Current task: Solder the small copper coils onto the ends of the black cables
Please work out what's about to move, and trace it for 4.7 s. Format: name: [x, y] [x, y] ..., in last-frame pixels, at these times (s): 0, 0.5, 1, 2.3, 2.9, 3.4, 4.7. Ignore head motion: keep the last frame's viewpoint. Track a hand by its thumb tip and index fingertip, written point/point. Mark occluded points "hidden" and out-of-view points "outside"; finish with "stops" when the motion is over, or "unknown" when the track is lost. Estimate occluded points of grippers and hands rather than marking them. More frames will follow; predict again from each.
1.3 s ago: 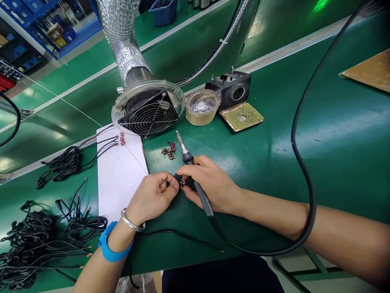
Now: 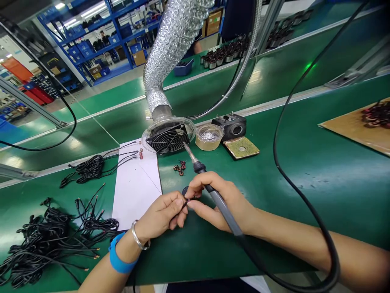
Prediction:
soldering iron: [216, 198] [213, 194] [215, 194] [214, 212] [203, 216] [216, 206] [254, 199]
bundled black cable: [121, 237] [124, 235] [128, 231] [121, 233] [121, 237] [121, 232] [127, 227]
thin solder wire: [135, 161] [135, 161] [135, 161] [135, 161] [135, 161] [135, 161] [145, 166]
left hand: [185, 197]/[185, 213] [181, 199]/[185, 203] [186, 200]/[185, 207] [196, 216]/[187, 224] [193, 218]/[192, 225] [189, 209]/[188, 215] [185, 196]/[183, 201]
right hand: [194, 201]/[191, 190] [189, 197]/[190, 181] [190, 198]/[194, 188] [197, 213]/[195, 210] [189, 209]/[182, 211] [195, 205]/[189, 203] [225, 195]/[218, 190]

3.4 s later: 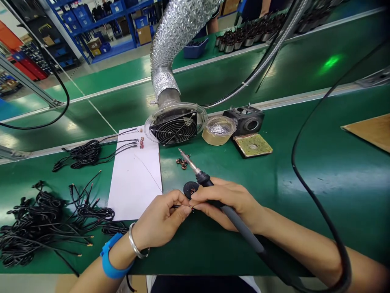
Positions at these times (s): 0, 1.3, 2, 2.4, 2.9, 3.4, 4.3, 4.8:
soldering iron: [224, 208] [269, 204] [261, 202] [263, 209] [270, 209] [206, 200] [212, 208] [289, 228]
bundled black cable: [116, 228] [121, 222] [119, 221] [120, 221] [119, 221] [118, 221] [123, 224] [126, 226]
thin solder wire: [134, 155] [144, 157] [145, 158] [145, 158] [145, 158] [145, 158] [146, 166] [147, 169]
left hand: [191, 206]/[188, 212] [186, 191]/[184, 196] [185, 189]/[184, 197] [186, 190]/[185, 197] [184, 190]/[185, 197] [189, 192]/[187, 200] stops
right hand: [198, 203]/[194, 202] [233, 195]/[226, 189] [232, 197]/[223, 191] [231, 201]/[221, 195] [238, 201]/[228, 192] [195, 193]/[186, 194] [202, 197]/[192, 198] [249, 214]/[237, 200]

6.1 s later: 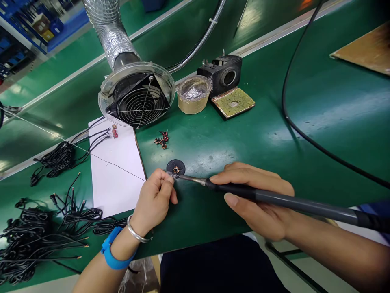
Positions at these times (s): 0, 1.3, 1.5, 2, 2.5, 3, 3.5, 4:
soldering iron: [262, 196] [191, 172] [191, 176] [193, 178] [196, 187] [267, 177] [264, 177] [260, 179]
bundled black cable: [110, 226] [108, 224] [108, 224] [109, 226] [106, 226] [113, 227] [118, 223] [118, 221]
small copper coil: [176, 169] [172, 176] [172, 177] [174, 175] [175, 173] stops
left hand: [172, 177]/[171, 187] [168, 174]/[169, 185] [170, 175]/[172, 187] [170, 175]/[173, 187] [177, 176]/[177, 186] [175, 170]/[175, 181] stops
right hand: [228, 192]/[212, 183] [173, 171]/[165, 171] [176, 175]/[165, 176] [182, 177]/[167, 173] [182, 179]/[169, 182] [232, 174]/[221, 162] [228, 176]/[217, 169] [225, 178]/[213, 172]

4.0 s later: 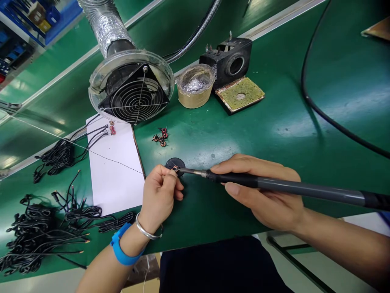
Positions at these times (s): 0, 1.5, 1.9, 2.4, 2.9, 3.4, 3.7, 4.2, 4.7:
soldering iron: [265, 184] [246, 144] [192, 175] [210, 168] [210, 174] [207, 188] [213, 188] [212, 184] [210, 183]
bundled black cable: [115, 222] [110, 227] [110, 226] [106, 229] [107, 228] [110, 224] [110, 225] stops
small copper coil: [175, 168] [173, 169] [174, 171] [193, 177] [195, 181] hidden hidden hidden hidden
thin solder wire: [117, 161] [109, 162] [108, 163] [103, 140] stops
left hand: [174, 168]/[174, 181] [173, 173]/[174, 183] [174, 181]/[173, 185] [175, 187]/[178, 185] [178, 192]/[185, 189] [183, 198]/[192, 196] stops
right hand: [226, 180]/[213, 174] [217, 137]/[207, 127] [181, 171]/[175, 170] [189, 185]/[185, 167] [196, 185]/[183, 175] [203, 190]/[179, 188] [202, 189]/[181, 188] [199, 189]/[178, 184] [197, 188]/[177, 182]

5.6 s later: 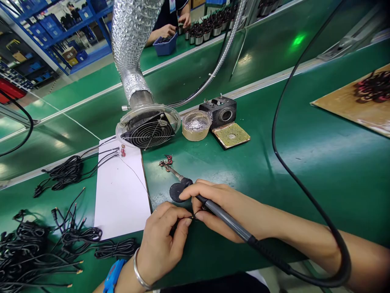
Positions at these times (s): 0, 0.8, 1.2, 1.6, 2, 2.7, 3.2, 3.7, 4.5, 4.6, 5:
soldering iron: [213, 208] [213, 203] [216, 203] [220, 208] [225, 209] [223, 211] [126, 175] [126, 167] [204, 176] [199, 171] [179, 168]
bundled black cable: [116, 248] [116, 248] [115, 249] [115, 251] [113, 254] [116, 264] [19, 208] [72, 185] [67, 178] stops
small copper coil: hidden [202, 210] [204, 206] [206, 212] [204, 208] [143, 186] [115, 176] [120, 168] [125, 159] stops
thin solder wire: [124, 161] [124, 161] [124, 161] [124, 161] [124, 161] [124, 161] [124, 161] [124, 161] [99, 163] [106, 161] [119, 154]
left hand: [186, 220]/[192, 218] [184, 219]/[188, 216] [185, 219]/[189, 212] [187, 219]/[192, 214] [186, 218]/[192, 214] [119, 264]/[120, 249] [12, 220]/[12, 209] [63, 184]/[66, 176] [111, 223]/[126, 233] [131, 216]/[142, 235] [161, 198]/[160, 212]
right hand: [203, 214]/[183, 200] [196, 215]/[181, 196] [201, 216]/[184, 195] [201, 214]/[189, 202] [203, 213]/[192, 203] [204, 210]/[196, 205] [124, 176]/[115, 176] [125, 163]/[116, 164] [187, 172]/[181, 168] [186, 170]/[185, 167] [172, 175]/[174, 170]

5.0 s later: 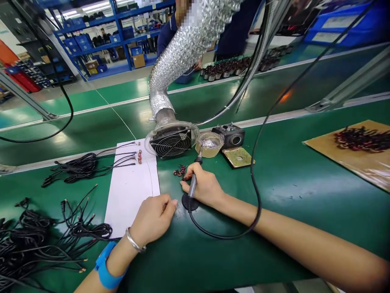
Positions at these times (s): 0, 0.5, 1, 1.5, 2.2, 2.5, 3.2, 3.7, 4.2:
soldering iron: [194, 177] [211, 200] [220, 200] [216, 201] [216, 194] [209, 202] [213, 191] stops
small copper coil: [185, 178] [193, 201] [194, 203] [195, 201] [195, 201] [193, 204] [193, 202] [195, 201] [196, 200]
thin solder wire: [143, 155] [150, 152] [154, 155] [150, 160] [155, 153] [158, 150] stops
left hand: [177, 201]/[173, 216] [185, 212]/[190, 205] [188, 209]/[189, 213] [195, 207]/[193, 216] [187, 202]/[187, 209] [186, 201]/[185, 209] [188, 202]/[186, 205] [194, 197]/[190, 196] [188, 203]/[187, 201]
right hand: [187, 183]/[190, 178] [199, 203]/[200, 200] [202, 203]/[205, 199] [204, 205]/[204, 201] [204, 197]/[203, 194] [206, 199]/[196, 199] [206, 198]/[198, 186] [201, 196]/[195, 184] [203, 195]/[195, 187]

